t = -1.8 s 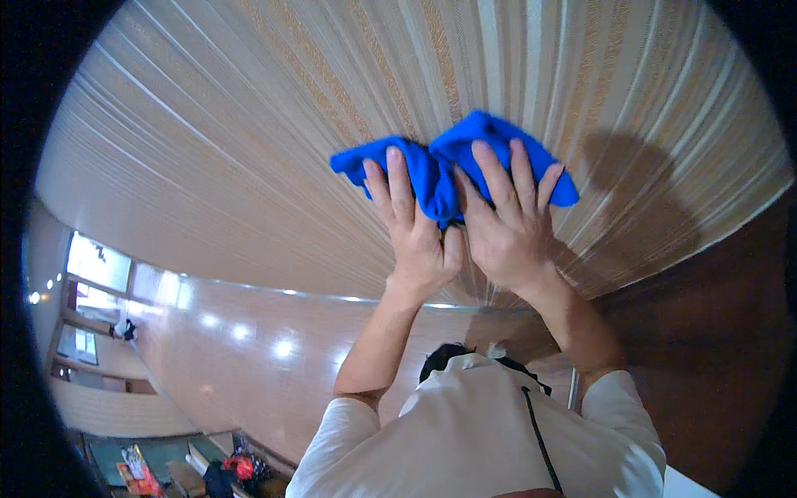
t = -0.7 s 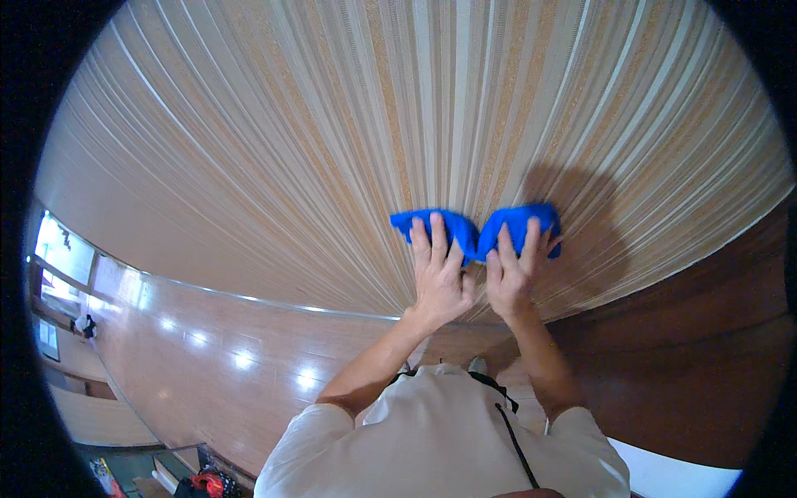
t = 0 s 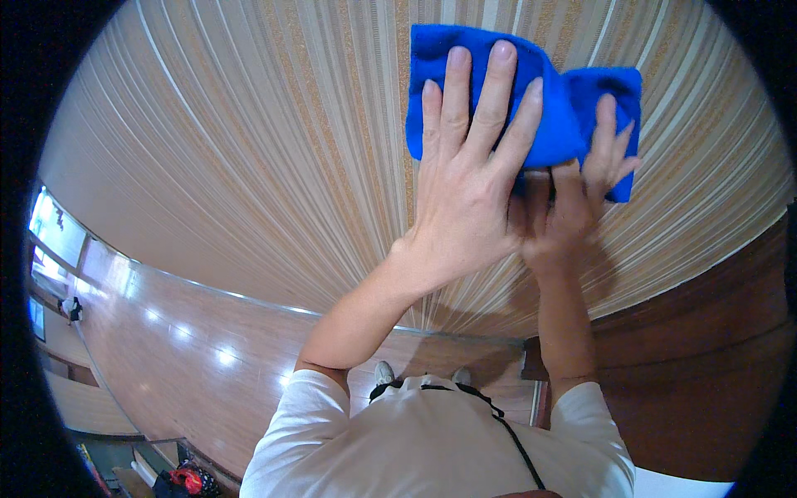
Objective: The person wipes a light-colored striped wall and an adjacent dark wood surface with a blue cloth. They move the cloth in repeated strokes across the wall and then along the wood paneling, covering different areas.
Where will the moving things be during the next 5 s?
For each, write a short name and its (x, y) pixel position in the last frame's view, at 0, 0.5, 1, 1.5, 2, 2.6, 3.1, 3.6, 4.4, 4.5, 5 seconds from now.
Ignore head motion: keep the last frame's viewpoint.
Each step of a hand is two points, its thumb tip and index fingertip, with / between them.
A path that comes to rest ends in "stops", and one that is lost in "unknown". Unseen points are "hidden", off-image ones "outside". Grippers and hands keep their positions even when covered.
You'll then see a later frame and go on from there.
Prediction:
blue cloth: (548, 110) (487, 187) (462, 225) (450, 192) (460, 175) (518, 32) (445, 74) (438, 169) (441, 64) (441, 37) outside
left hand: (506, 183)/(531, 99) (476, 225)/(482, 174) (450, 257)/(449, 222) (445, 226)/(439, 186) (440, 223)/(447, 163) (466, 91)/outside (440, 143)/(453, 88) (429, 210)/(430, 174) (417, 110)/(425, 55) (419, 95)/(433, 42) (410, 22)/outside
right hand: (538, 167)/(548, 119) (490, 216)/(492, 182) (471, 247)/(473, 223) (456, 213)/(463, 181) (468, 198)/(477, 154) (555, 59)/outside (473, 124)/(462, 69) (452, 193)/(451, 160) (460, 84)/(469, 43) (452, 73)/(457, 30) (452, 0)/outside

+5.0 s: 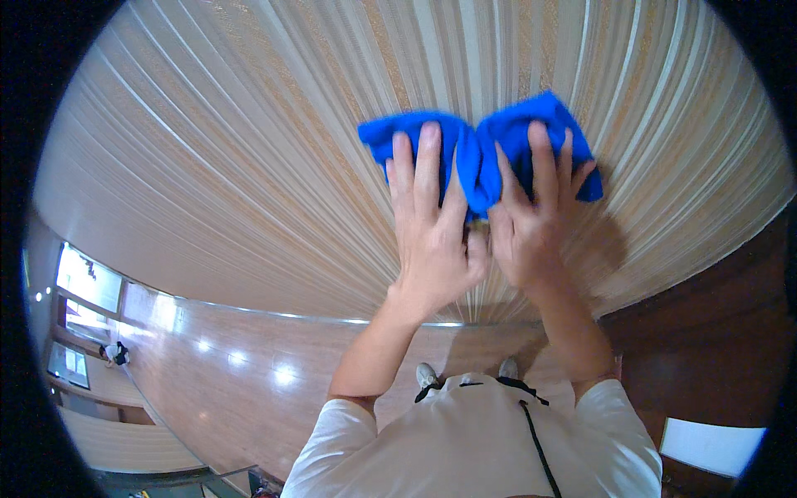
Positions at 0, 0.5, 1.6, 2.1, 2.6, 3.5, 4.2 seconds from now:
blue cloth: (477, 156) (466, 81) (442, 232) (446, 182) (433, 134) (414, 206) (408, 204)
left hand: (459, 224)/(472, 162) (445, 170)/(452, 78) (439, 262)/(424, 226) (436, 235)/(433, 192) (430, 198)/(418, 147) (408, 244)/(395, 205) (402, 243)/(393, 204)
right hand: (490, 193)/(490, 150) (483, 134)/(471, 67) (454, 247)/(456, 221) (453, 218)/(451, 184) (453, 175)/(446, 131) (423, 233)/(413, 206) (422, 225)/(414, 200)

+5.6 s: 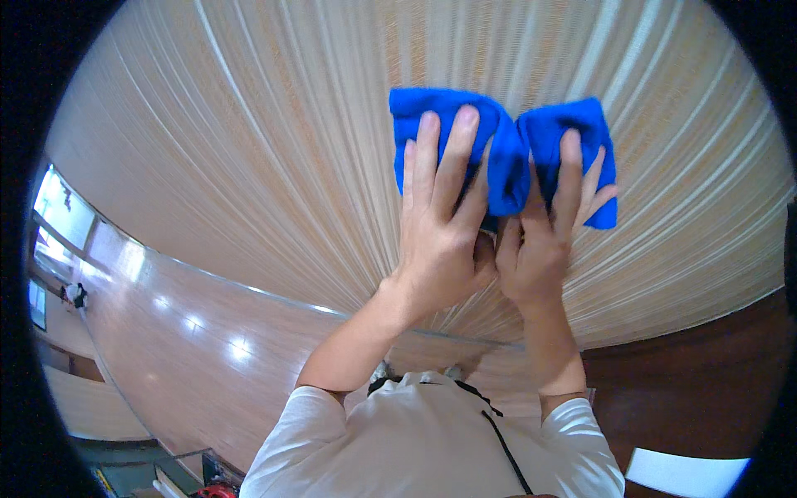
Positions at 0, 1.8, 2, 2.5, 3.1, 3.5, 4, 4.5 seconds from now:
blue cloth: (511, 156) (467, 137) (468, 96) (421, 234) (389, 236) (389, 190) (359, 58) (370, 225)
left hand: (480, 219)/(497, 154) (410, 214)/(417, 138) (446, 179)/(441, 91) (406, 270)/(402, 231) (383, 271)/(377, 231) (368, 242)/(364, 187) (331, 145)/(320, 61) (363, 254)/(355, 216)
right hand: (517, 203)/(514, 159) (498, 182)/(515, 136) (458, 161)/(453, 110) (427, 267)/(424, 239) (402, 259)/(396, 229) (394, 223)/(390, 188) (377, 123)/(371, 66) (377, 254)/(371, 220)

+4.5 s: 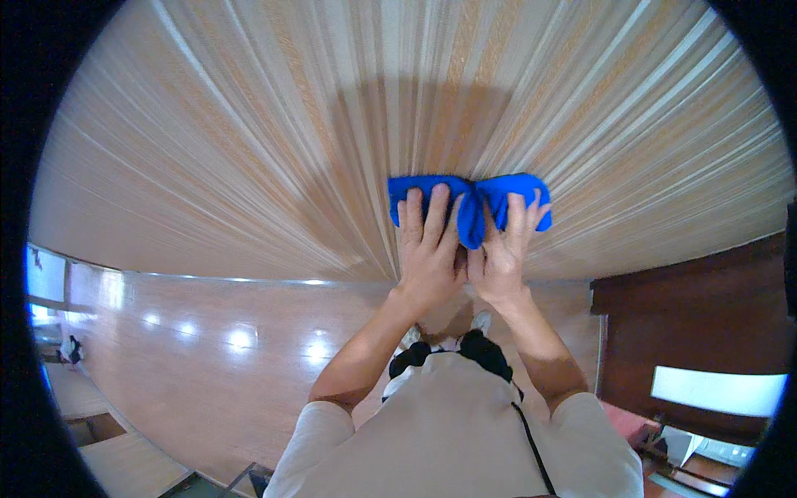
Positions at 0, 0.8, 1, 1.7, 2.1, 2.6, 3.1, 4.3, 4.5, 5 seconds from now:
blue cloth: (472, 205) (420, 223) (429, 206) (457, 185) (543, 60) (388, 232) (370, 216) (457, 102) (559, 42) (543, 187)
left hand: (462, 238)/(460, 198) (419, 255)/(421, 217) (437, 242)/(433, 209) (443, 221)/(453, 172) (526, 111)/(530, 28) (372, 258)/(369, 226) (371, 242)/(359, 210) (470, 143)/(446, 23) (560, 112)/outside (536, 238)/(547, 170)
right hand: (480, 236)/(477, 201) (432, 243)/(425, 219) (448, 239)/(445, 207) (476, 204)/(475, 166) (512, 129)/(531, 63) (403, 249)/(399, 224) (385, 235)/(383, 207) (445, 156)/(478, 105) (528, 112)/(565, 70) (521, 225)/(554, 196)

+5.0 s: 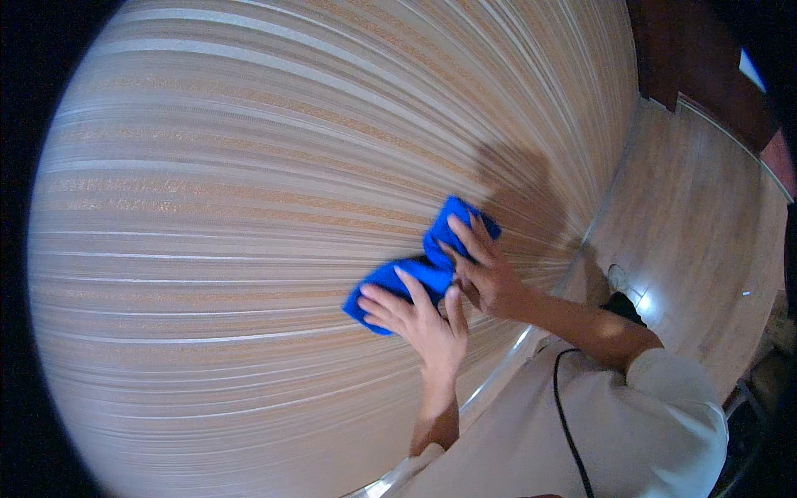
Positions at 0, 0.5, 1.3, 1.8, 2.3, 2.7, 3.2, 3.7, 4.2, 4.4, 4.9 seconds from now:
blue cloth: (426, 264) (512, 376) (429, 484) (410, 482) (459, 459) (506, 436) (518, 409) (499, 434) (521, 474) outside hidden
left hand: (461, 291)/(402, 271) (514, 387)/(483, 379) (437, 491)/(410, 491) outside (490, 481)/(444, 478) (526, 456)/(475, 454) (536, 424)/(476, 433) (522, 441)/(466, 456) (545, 488)/outside outside unknown
right hand: (459, 282)/(443, 251) (520, 371)/(525, 344) (445, 480)/(441, 476) (438, 489)/(438, 477) (474, 457)/(497, 433) (534, 425)/(539, 408) (554, 386)/(550, 373) (540, 419)/(514, 420) (566, 447)/(570, 418) (636, 458)/(657, 453) unknown

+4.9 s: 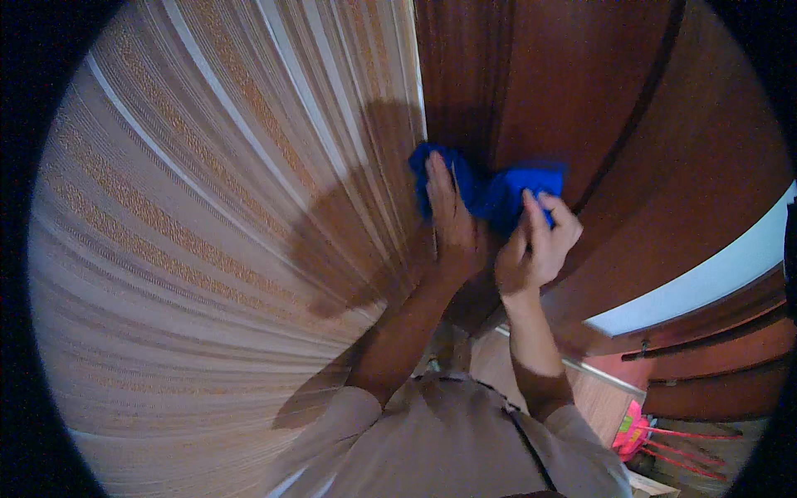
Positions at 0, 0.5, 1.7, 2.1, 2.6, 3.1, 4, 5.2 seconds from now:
blue cloth: (488, 193) (486, 172) (483, 167) (459, 158) (457, 153) (436, 136) (445, 188) (482, 137)
left hand: (478, 210)/(438, 161) (522, 200)/(451, 141) (512, 182)/(439, 120) (468, 159)/(408, 120) (467, 165)/(446, 111) (451, 155)/(437, 106) (443, 201)/(422, 167) (476, 153)/(487, 113)
right hand: (528, 220)/(530, 201) (525, 238)/(531, 193) (481, 237)/(506, 191) (445, 227)/(471, 179) (439, 221)/(472, 174) (444, 212)/(460, 176) (446, 236)/(457, 204) (507, 195)/(530, 181)

